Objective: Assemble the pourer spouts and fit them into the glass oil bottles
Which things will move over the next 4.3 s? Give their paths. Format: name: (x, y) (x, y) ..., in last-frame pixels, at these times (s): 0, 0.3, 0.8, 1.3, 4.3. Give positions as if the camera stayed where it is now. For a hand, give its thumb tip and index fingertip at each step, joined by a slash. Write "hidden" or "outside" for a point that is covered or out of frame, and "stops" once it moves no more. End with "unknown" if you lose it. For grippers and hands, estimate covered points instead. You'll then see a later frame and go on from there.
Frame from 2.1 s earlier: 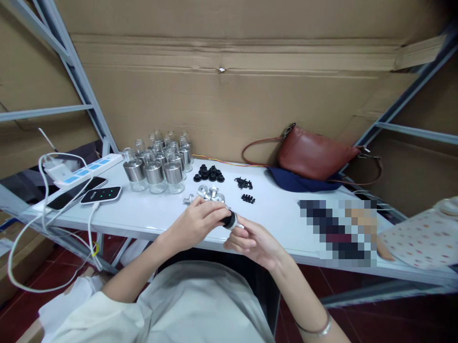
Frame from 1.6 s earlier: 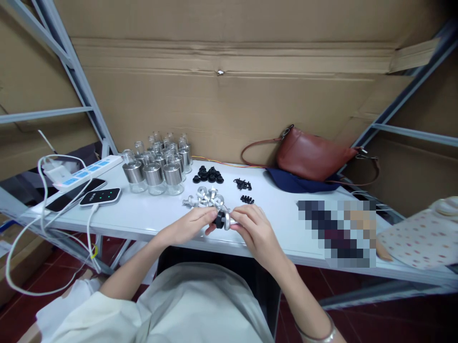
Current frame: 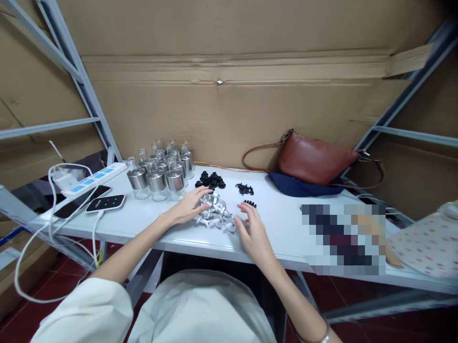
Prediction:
pile of silver pourer spouts: (214, 212) (214, 213) (210, 213) (209, 213) (205, 209)
left hand: (210, 204)/(212, 191) (211, 205)/(215, 195) (209, 203)/(213, 196) (214, 183)/(218, 184) (225, 232)/(223, 230)
right hand: (236, 217)/(236, 207) (212, 234)/(227, 203) (208, 232)/(216, 198) (210, 232)/(221, 199) (271, 318)/(264, 324)

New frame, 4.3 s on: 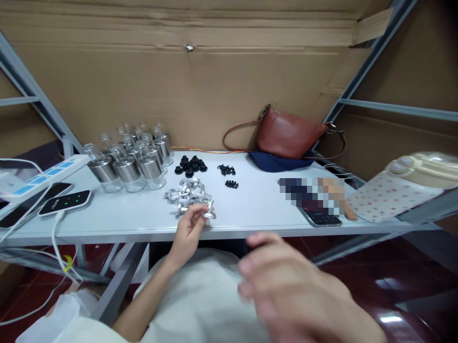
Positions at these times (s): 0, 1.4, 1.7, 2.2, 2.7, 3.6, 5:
silver pourer spout: (210, 212) (219, 205) (217, 205) (217, 205) (218, 206) (217, 206) (214, 205)
left hand: (206, 214)/(205, 213) (221, 219)/(217, 210) (220, 219)/(219, 208) (220, 219)/(218, 209) (220, 219)/(218, 209) (220, 218)/(217, 208) (218, 216)/(215, 200)
right hand: (251, 292)/(244, 301) (239, 193)/(236, 182) (237, 195)/(236, 186) (237, 196)/(235, 187) (233, 198)/(225, 189) (222, 197)/(227, 198) (225, 198)/(222, 196)

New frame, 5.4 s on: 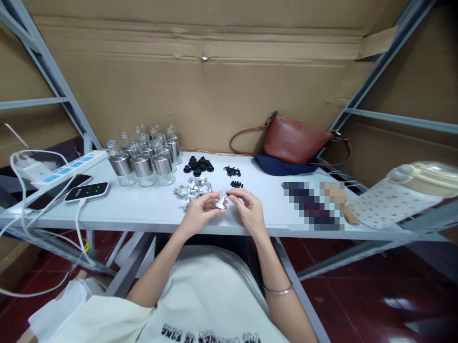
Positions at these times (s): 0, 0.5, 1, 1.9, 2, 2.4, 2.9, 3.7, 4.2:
silver pourer spout: (221, 202) (236, 192) (240, 193) (239, 189) (234, 189) (232, 191) (234, 189) (234, 192) (236, 194)
black round stopper: hidden hidden (197, 169) (203, 163) (212, 180) (217, 191) (224, 189) (228, 193) (229, 195)
left hand: (225, 212)/(222, 197) (220, 198)/(221, 191) (191, 167)/(198, 167) (200, 159)/(203, 163) (204, 173)/(207, 177) (211, 185)/(211, 190) (222, 191)/(216, 192) (226, 199)/(223, 191) (228, 201)/(227, 195)
right hand: (230, 196)/(226, 196) (244, 188)/(242, 187) (246, 187)/(244, 186) (247, 188)/(245, 186) (243, 189)/(243, 188) (240, 193)/(243, 193) (240, 192)/(241, 186) stops

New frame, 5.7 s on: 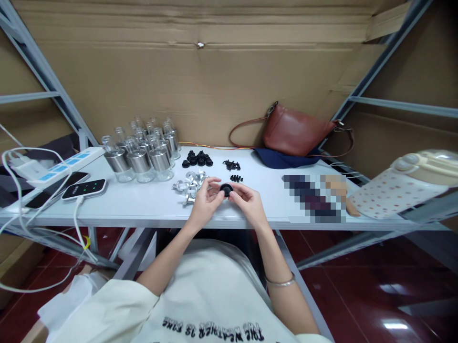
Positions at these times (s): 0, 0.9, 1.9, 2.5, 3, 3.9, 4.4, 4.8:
black round stopper: (226, 189) (224, 193) (228, 191) (229, 193) (229, 198) (223, 197) stops
small black spout flap: hidden hidden hidden (239, 167) (237, 172) (230, 184) stops
left hand: (225, 192)/(220, 183) (225, 199)/(212, 194) (230, 199)/(227, 187) (233, 203)/(227, 191) (233, 204)/(231, 194) (228, 203)/(219, 177) (226, 207)/(229, 180) (225, 206)/(229, 181)
right hand: (229, 192)/(226, 186) (227, 198)/(226, 192) (232, 195)/(236, 192) (243, 171)/(238, 169) (252, 180)/(252, 181) (232, 188)/(230, 190) (230, 185)/(227, 187) (231, 184)/(228, 186)

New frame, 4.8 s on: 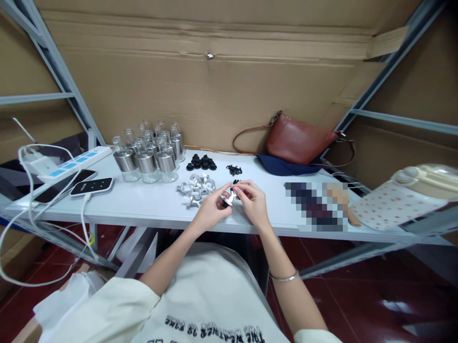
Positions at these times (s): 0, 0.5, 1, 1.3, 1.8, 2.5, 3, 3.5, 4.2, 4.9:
silver pourer spout: (230, 198) (228, 200) (227, 198) (227, 198) (228, 192) (238, 185) (254, 184) (255, 182) (269, 161) (240, 165)
black round stopper: (225, 203) (225, 205) hidden hidden hidden (239, 192) (253, 190) (252, 188) (264, 166) (238, 170)
small black spout flap: (233, 187) (230, 189) (225, 190) (225, 192) (227, 183) (237, 177) (255, 173) (259, 172) (284, 156) (251, 151)
glass oil bottle with steel sleeve: (167, 163) (167, 163) (167, 163) (167, 163) (167, 163) (169, 163) (182, 146) (234, 198) (234, 195) (230, 198)
left hand: (229, 209)/(233, 185) (230, 209)/(229, 190) (236, 206)/(222, 189) (238, 209)/(225, 192) (231, 202)/(225, 180) (169, 147)/(156, 127) (180, 121)/(174, 110) (242, 171)/(241, 164) (248, 180)/(242, 159) (249, 181)/(238, 158)
right hand: (235, 188)/(231, 190) (233, 194)/(226, 185) (223, 204)/(224, 189) (225, 201)/(225, 193) (228, 197)/(227, 182) (231, 192)/(232, 184) (247, 184)/(253, 184) (244, 186)/(245, 181) (253, 187)/(271, 153) (232, 179)/(233, 158)

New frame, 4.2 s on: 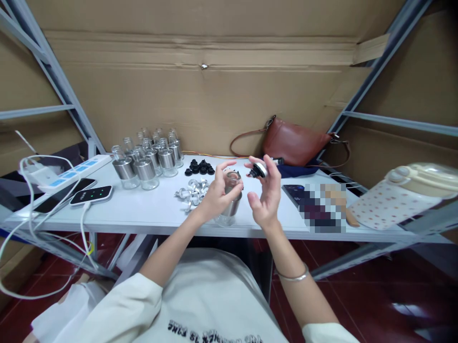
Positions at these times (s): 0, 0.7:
silver pourer spout: (261, 167) (235, 171)
black round stopper: (257, 171) (233, 176)
small black spout flap: (276, 161) (244, 157)
right hand: (248, 192)/(263, 159) (228, 185)/(227, 164)

